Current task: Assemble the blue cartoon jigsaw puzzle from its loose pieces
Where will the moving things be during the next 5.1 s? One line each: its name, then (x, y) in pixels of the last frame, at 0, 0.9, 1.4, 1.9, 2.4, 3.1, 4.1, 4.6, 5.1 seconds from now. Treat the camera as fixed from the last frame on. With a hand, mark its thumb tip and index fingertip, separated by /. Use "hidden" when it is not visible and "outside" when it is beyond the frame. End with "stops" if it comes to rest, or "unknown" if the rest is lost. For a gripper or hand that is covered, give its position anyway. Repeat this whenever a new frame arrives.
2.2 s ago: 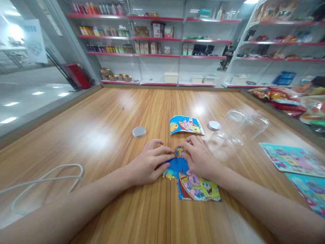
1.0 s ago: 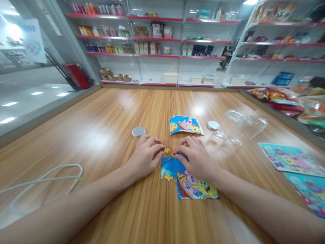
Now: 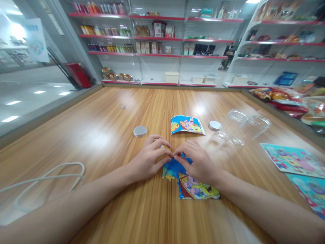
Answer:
yellow edge puzzle piece: hidden (187, 149) (188, 148) (180, 155) (172, 174) (171, 171) (171, 173) (173, 173) hidden
left hand: (169, 157)/(173, 157) (167, 156)/(171, 156) (167, 161)/(171, 160) (165, 158)/(172, 158) (160, 168)/(175, 169) (168, 171)/(170, 172) (166, 169)/(175, 169) stops
right hand: (176, 156)/(176, 157) (194, 149)/(188, 148) (191, 148)/(188, 146) (184, 155)/(184, 158) (179, 176)/(174, 176) (174, 170)/(178, 174) (174, 171)/(177, 176) (179, 172)/(176, 173) (169, 174)/(176, 179)

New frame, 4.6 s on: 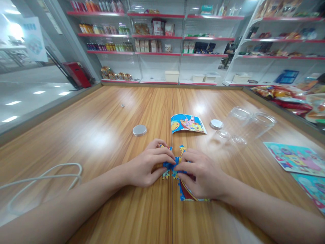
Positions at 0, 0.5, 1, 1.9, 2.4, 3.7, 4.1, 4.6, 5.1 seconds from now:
yellow edge puzzle piece: (174, 174) hidden hidden (181, 162) (180, 168) (177, 177) (175, 179) (170, 183) (169, 185)
left hand: (166, 169)/(177, 167) (167, 169)/(176, 168) (166, 169)/(177, 168) (158, 172)/(172, 180) (158, 172)/(172, 180) (158, 171)/(172, 179) (158, 170)/(172, 178) (158, 170)/(168, 178) (159, 171)/(169, 179)
right hand: (180, 173)/(177, 174) (170, 174)/(177, 179) (170, 172)/(179, 175) (189, 151)/(182, 146) (181, 171)/(180, 168) (184, 170)/(177, 174) (181, 179)/(179, 177) (170, 189)/(177, 185) (173, 188)/(169, 185)

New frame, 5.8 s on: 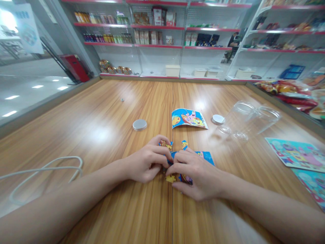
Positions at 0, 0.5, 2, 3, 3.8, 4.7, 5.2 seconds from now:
right hand: (175, 184)/(170, 177) (176, 186)/(175, 186) (168, 188)/(172, 181) (169, 183)/(170, 180) (170, 178)/(173, 180) (169, 183)/(171, 182) (171, 184)/(173, 183)

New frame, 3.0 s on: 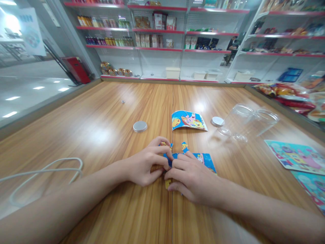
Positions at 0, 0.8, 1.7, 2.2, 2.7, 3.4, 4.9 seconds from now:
left hand: (160, 169)/(167, 175) (161, 169)/(168, 175) (161, 170)/(168, 174) (161, 170)/(168, 176) (159, 175)/(168, 175) (164, 167)/(174, 164) (159, 169)/(165, 182)
right hand: (169, 185)/(170, 182) (170, 180)/(173, 182) (169, 185)/(171, 184) (171, 186)/(173, 185) (169, 184)/(172, 179) (184, 163)/(180, 165) (179, 173)/(174, 175)

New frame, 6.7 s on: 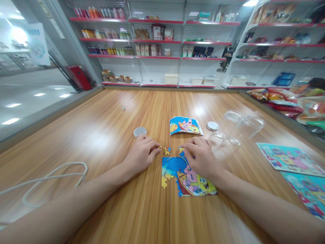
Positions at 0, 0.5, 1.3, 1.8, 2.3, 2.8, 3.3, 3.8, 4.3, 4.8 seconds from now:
yellow puzzle piece: (166, 151) (166, 151) (167, 154) (166, 155) (168, 155) (168, 155) (162, 155) stops
left hand: (160, 148)/(159, 149) (161, 149)/(163, 151) (164, 152)/(167, 149) (162, 151)/(165, 152) (165, 154)/(167, 152) (165, 153)/(166, 152) (161, 149)/(163, 148) (160, 152)/(161, 153) (158, 153)/(158, 150) (158, 154)/(160, 151)
right hand: (187, 149)/(182, 149) (186, 149)/(181, 148) (185, 150)/(180, 147) (176, 162)/(167, 155) (177, 156)/(171, 154) (178, 156)/(172, 153) (177, 154)/(174, 154) (180, 152)/(177, 154) stops

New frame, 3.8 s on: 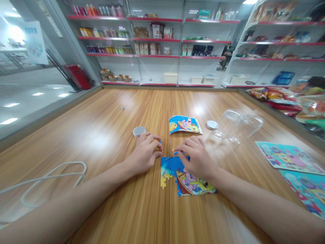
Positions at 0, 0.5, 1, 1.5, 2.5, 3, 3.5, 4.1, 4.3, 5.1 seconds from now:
yellow puzzle piece: (161, 152) (159, 151) (160, 152) (167, 161) (169, 174) (169, 179) (169, 180) (168, 183) stops
left hand: (160, 151)/(160, 152) (157, 152)/(158, 149) (157, 153)/(159, 150) (164, 162)/(168, 160) (165, 172)/(174, 166) (165, 171)/(174, 165) (164, 172)/(175, 166) (167, 180)/(174, 165) (167, 183)/(175, 165) (168, 171)/(180, 159)
right hand: (179, 151)/(176, 153) (180, 151)/(177, 152) (179, 152)/(176, 154) (171, 163)/(172, 162) (175, 172)/(176, 176) (174, 188)/(177, 189) (171, 188)/(181, 190) (178, 180)/(176, 183) (184, 159)/(180, 163) (179, 157)/(176, 136)

